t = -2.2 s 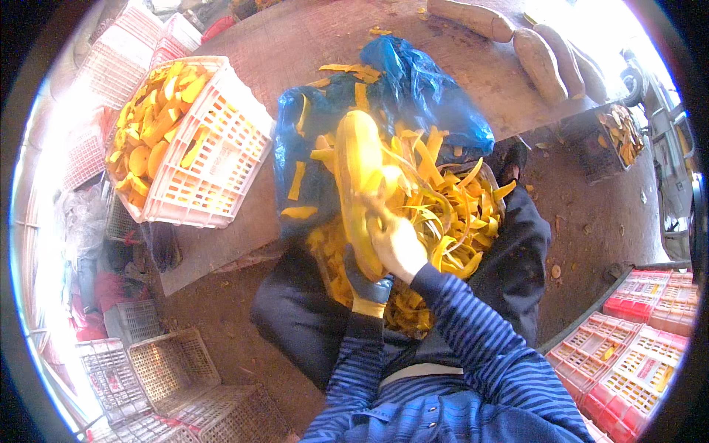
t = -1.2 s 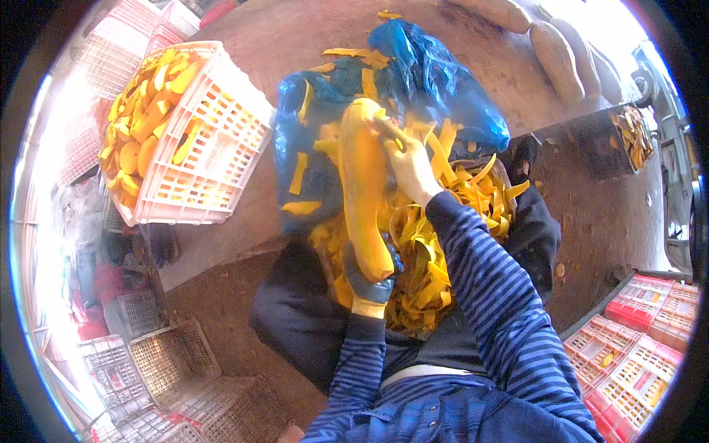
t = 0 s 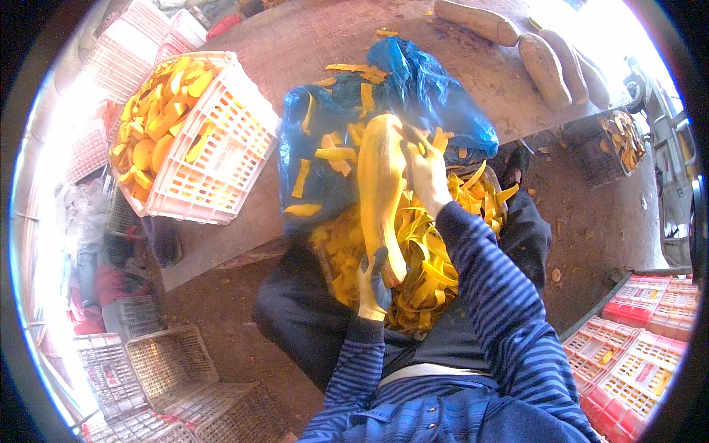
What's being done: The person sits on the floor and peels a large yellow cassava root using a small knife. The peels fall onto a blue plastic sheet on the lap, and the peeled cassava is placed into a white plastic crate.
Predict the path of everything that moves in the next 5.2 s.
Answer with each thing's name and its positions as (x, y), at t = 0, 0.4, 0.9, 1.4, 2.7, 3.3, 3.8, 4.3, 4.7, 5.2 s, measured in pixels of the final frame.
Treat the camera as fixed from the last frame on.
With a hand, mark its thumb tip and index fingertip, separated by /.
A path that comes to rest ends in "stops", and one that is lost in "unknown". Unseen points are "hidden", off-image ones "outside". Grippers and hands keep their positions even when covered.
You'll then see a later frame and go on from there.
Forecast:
long yellow squash: (381, 194) (381, 197) (376, 197) (377, 193) (372, 191) (367, 192) (366, 192) (376, 192) (372, 195) (379, 197)
small peeling knife: (410, 132) (396, 120) (392, 167) (404, 297) (396, 287) (384, 130) (387, 181) (420, 279) (403, 162) (383, 120)
left hand: (376, 251)/(384, 245) (373, 252)/(380, 247) (362, 253)/(373, 245) (345, 242)/(378, 236) (352, 242)/(377, 236) (342, 242)/(372, 236) (345, 242)/(370, 232) (362, 247)/(372, 232) (351, 250)/(384, 235) (371, 252)/(391, 244)
right hand: (408, 145)/(403, 131) (399, 130)/(395, 116) (388, 180)/(384, 156) (407, 312)/(398, 292) (399, 298)/(390, 278) (383, 141)/(380, 124) (387, 194)/(380, 173) (428, 296)/(421, 275) (404, 176)/(400, 159) (386, 126)/(383, 114)

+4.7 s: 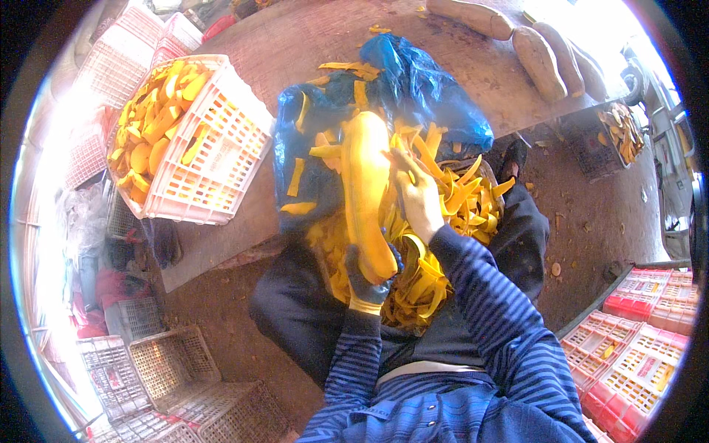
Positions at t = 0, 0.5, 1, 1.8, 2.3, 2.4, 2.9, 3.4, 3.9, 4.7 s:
long yellow squash: (367, 192) (374, 194) (369, 195) (366, 188) (365, 190) (362, 188) (359, 180) (353, 193) (358, 194) (361, 198)
small peeling knife: (397, 158) (376, 117) (375, 172) (391, 154) (379, 176) (382, 242) (427, 257) (433, 249) (428, 220) (373, 139)
left hand: (347, 247)/(380, 231) (367, 248)/(388, 240) (355, 245)/(376, 235) (347, 237)/(372, 230) (348, 238)/(365, 225) (344, 236)/(366, 221) (339, 215)/(362, 206) (323, 233)/(358, 215) (335, 245)/(364, 230) (348, 251)/(376, 243)
right hand: (397, 172)/(394, 156) (379, 123)/(376, 111) (369, 190)/(366, 166) (395, 171)/(391, 151) (381, 192)/(372, 174) (384, 255)/(372, 236) (431, 275)/(424, 251) (431, 261)/(428, 240) (427, 233)/(424, 212) (373, 148)/(367, 135)

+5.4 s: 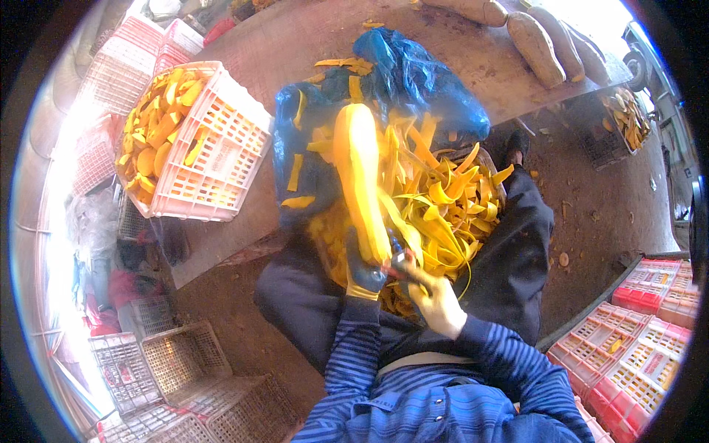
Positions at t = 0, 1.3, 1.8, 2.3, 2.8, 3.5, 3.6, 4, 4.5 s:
long yellow squash: (360, 182) (359, 172) (362, 168) (343, 164) (337, 161) (326, 166) (324, 166) (326, 165) (340, 165)
small peeling knife: (399, 270) (376, 214) (415, 251) (406, 229) (360, 262) (365, 233) (348, 289) (367, 282) (377, 246)
left hand: (347, 234)/(371, 221) (360, 225)/(373, 207) (361, 183)/(382, 188) (337, 171)/(361, 172) (321, 173)/(344, 166) (306, 180)/(338, 167) (304, 181)/(336, 169) (310, 177)/(341, 170) (334, 166)/(349, 164)
right hand: (409, 286)/(398, 262) (376, 234)/(370, 205) (419, 273)/(414, 244) (402, 254)/(401, 227) (366, 272)/(356, 243) (360, 278)/(348, 251) (354, 295)/(338, 269) (371, 300)/(361, 276) (379, 261)/(375, 235)

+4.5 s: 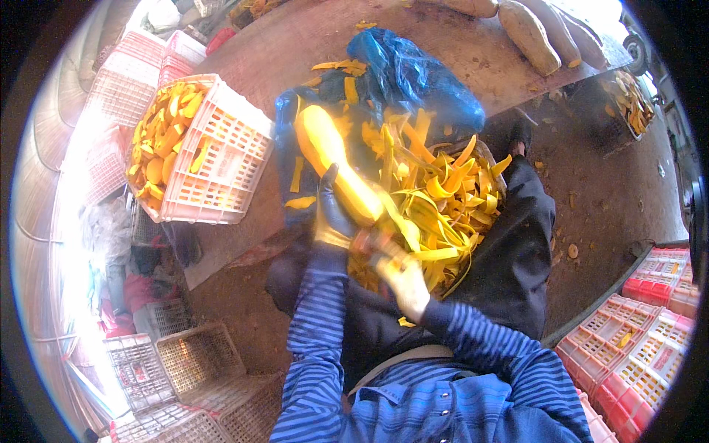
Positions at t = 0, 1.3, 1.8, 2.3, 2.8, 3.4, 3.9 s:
long yellow squash: (337, 165) (349, 162) (356, 198) (363, 207) (361, 215) (362, 206) (365, 208)
small peeling knife: (373, 241) (400, 229) (365, 175) (342, 132) (341, 146) (386, 273) (349, 146)
left hand: (330, 166)/(347, 163) (334, 162)/(368, 169) (343, 220)/(376, 209) (348, 229)/(389, 227) (330, 222)/(365, 211) (341, 217)/(376, 214) (341, 217)/(376, 208)
right hand: (376, 256)/(372, 231) (399, 245)/(397, 223) (369, 187)/(366, 164) (340, 142)/(337, 132) (341, 155)/(337, 145) (390, 289)/(378, 267) (344, 157)/(343, 142)

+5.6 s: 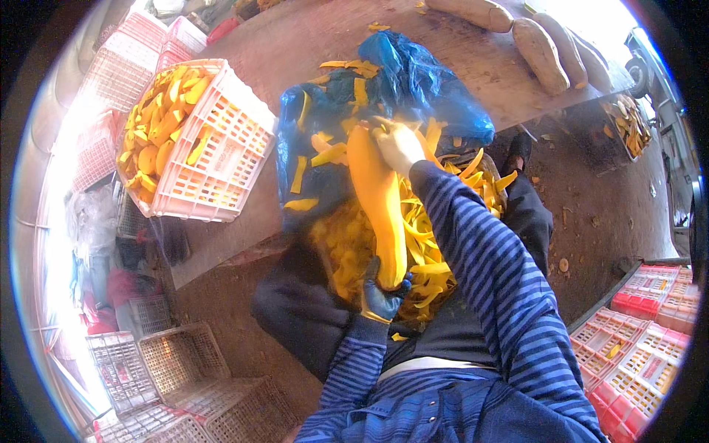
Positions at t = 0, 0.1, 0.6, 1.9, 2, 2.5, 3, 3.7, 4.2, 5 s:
long yellow squash: (379, 204) (379, 205) (377, 206) (367, 192) (370, 189) (368, 170) (358, 167) (359, 147) (362, 145) (370, 162)
small peeling knife: (377, 125) (369, 127) (368, 129) (398, 241) (405, 292) (414, 236) (412, 225) (388, 260) (424, 226) (420, 235)
left hand: (372, 259)/(394, 256) (372, 259)/(394, 257) (370, 259)/(393, 253) (363, 247)/(391, 237) (365, 237)/(398, 230) (364, 154)/(375, 154) (354, 149)/(363, 151) (345, 122)/(361, 127) (352, 117)/(360, 120) (375, 143)/(376, 144)
right hand: (374, 129)/(371, 120) (370, 133)/(367, 126) (371, 136)/(364, 126) (399, 258)/(390, 235) (409, 304)/(398, 280) (418, 259)/(412, 227) (410, 246)/(405, 219) (393, 261)/(387, 231) (409, 246)/(410, 216) (419, 241)/(413, 226)

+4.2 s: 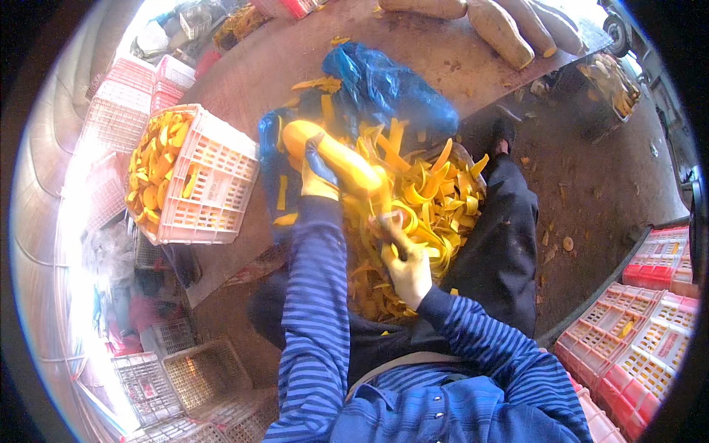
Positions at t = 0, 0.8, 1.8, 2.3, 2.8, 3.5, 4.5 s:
long yellow squash: (332, 157) (342, 172) (343, 166) (347, 159) (340, 154) stops
small peeling knife: (390, 224) (396, 234) (382, 207) (393, 230) (371, 191) (384, 220) (363, 264)
left hand: (317, 134)/(329, 135) (342, 154)/(348, 154) (357, 154)/(354, 160) (369, 149)/(345, 166) (346, 141)/(343, 149) (353, 140)/(343, 147) (359, 138)/(322, 149)
right hand: (379, 244)/(376, 216) (394, 239)/(391, 226) (379, 225)/(375, 208) (390, 240)/(387, 223) (373, 199)/(370, 186) (382, 247)/(377, 228) (370, 269)/(368, 250)

